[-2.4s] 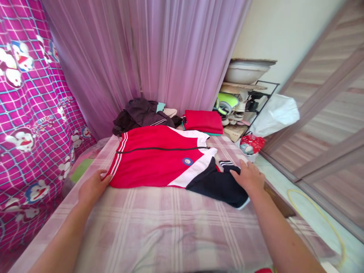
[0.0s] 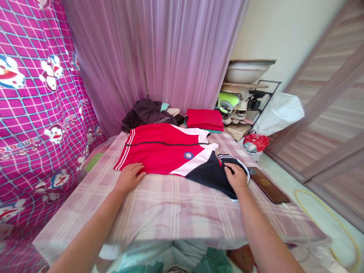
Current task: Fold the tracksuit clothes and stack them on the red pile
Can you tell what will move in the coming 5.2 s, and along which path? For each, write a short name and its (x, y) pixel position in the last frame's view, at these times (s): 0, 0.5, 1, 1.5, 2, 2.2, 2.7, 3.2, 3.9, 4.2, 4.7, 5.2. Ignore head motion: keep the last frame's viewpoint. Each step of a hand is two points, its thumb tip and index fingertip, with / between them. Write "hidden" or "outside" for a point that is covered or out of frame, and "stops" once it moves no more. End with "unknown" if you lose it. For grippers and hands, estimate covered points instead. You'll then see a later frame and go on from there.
left hand: (146, 173)/(145, 168) (143, 174)/(142, 176) (145, 176)/(146, 173) (145, 176)/(145, 168) (145, 176)/(145, 169) (144, 176)/(145, 169) (144, 176)/(145, 169) (146, 159)/(146, 158) (159, 157)/(158, 149) (158, 156)/(158, 148) (161, 158)/(158, 147) (155, 151)/(155, 143)
right hand: (227, 167)/(223, 165) (195, 176)/(195, 180) (196, 177)/(196, 180) (187, 181)/(186, 177) (188, 180)/(188, 174) (188, 180)/(189, 175) (188, 180)/(191, 172) (193, 163)/(192, 156) (189, 155)/(190, 150) (179, 136)/(178, 136) (161, 130)/(161, 129) (167, 150)/(167, 154)

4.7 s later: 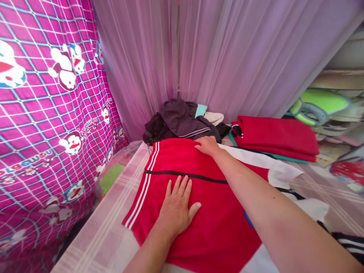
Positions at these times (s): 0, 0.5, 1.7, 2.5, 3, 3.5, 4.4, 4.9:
red, white and navy tracksuit jacket: (205, 194) (211, 202) (213, 196) (212, 196) stops
left hand: (198, 203)/(194, 180) (191, 191)/(190, 176) (183, 188)/(177, 170) (181, 188)/(174, 169) (187, 189)/(184, 179) (186, 190)/(185, 179) (184, 190)/(183, 179) (183, 190)/(183, 179)
right hand: (196, 145)/(195, 143) (213, 195)/(210, 197) (218, 96)/(216, 90) (215, 131)/(214, 128) (176, 157)/(173, 151) (199, 173)/(195, 167) (262, 157)/(261, 158) (222, 145)/(226, 148)

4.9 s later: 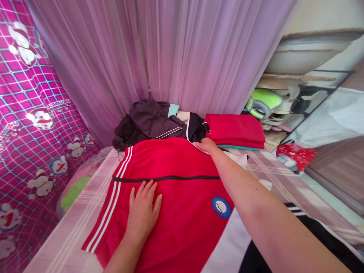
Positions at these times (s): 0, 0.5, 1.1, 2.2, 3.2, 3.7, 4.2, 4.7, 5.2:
red, white and navy tracksuit jacket: (185, 193) (185, 193) (185, 193) (187, 192) (192, 200) (191, 195) (189, 194) (187, 191) (186, 191)
right hand: (194, 142)/(199, 145) (196, 130)/(194, 127) (193, 152)/(192, 147) (231, 181)/(226, 172) (277, 197)/(271, 189) (263, 186)/(261, 184) (244, 172)/(244, 171) (240, 153)/(240, 155) (242, 152)/(237, 148)

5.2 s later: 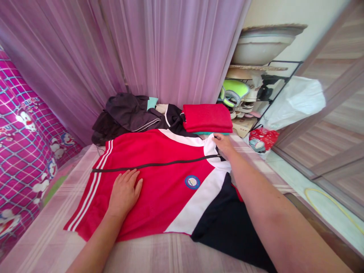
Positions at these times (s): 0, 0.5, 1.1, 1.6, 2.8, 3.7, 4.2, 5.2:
red, white and navy tracksuit jacket: (164, 176) (163, 176) (165, 176) (165, 176) (162, 185) (164, 175) stops
left hand: (141, 179)/(139, 172) (141, 179)/(139, 172) (141, 178)/(140, 171) (144, 178)/(142, 168) (87, 235)/(96, 229) (90, 192)/(93, 191) unknown
right hand: (213, 138)/(210, 135) (217, 145)/(219, 143) (223, 148)/(223, 142) (203, 170)/(201, 161) (186, 230)/(185, 233) (186, 231)/(187, 235) (205, 177)/(201, 179) (218, 159)/(220, 160)

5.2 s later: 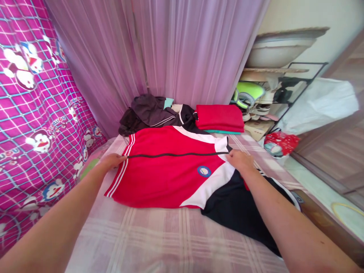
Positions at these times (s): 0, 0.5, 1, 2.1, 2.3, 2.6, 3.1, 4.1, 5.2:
left hand: (130, 157)/(123, 163) (133, 150)/(128, 156) unknown
right hand: (227, 154)/(229, 156) (223, 147)/(228, 148) (226, 148)/(229, 145) (193, 134)/(191, 133) (178, 130)/(178, 126) (179, 123)/(182, 124) (157, 137)/(157, 133) (226, 173)/(225, 166) (228, 194)/(222, 188)

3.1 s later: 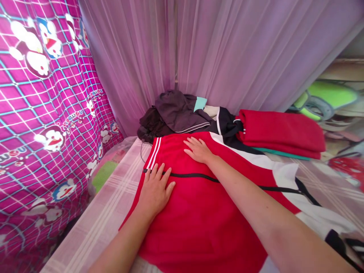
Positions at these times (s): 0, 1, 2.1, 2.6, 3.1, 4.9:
red, white and navy tracksuit jacket: (213, 196) (213, 196) (213, 196) (226, 205) (225, 207) (210, 191)
left hand: (173, 182)/(171, 168) (175, 196)/(175, 182) (186, 262)/(186, 243) (191, 272)/(189, 256) outside/(189, 258) (140, 194)/(131, 201)
right hand: (185, 148)/(183, 141) (308, 237)/(299, 217) outside outside (248, 233)/(239, 206) (283, 220)/(274, 203)

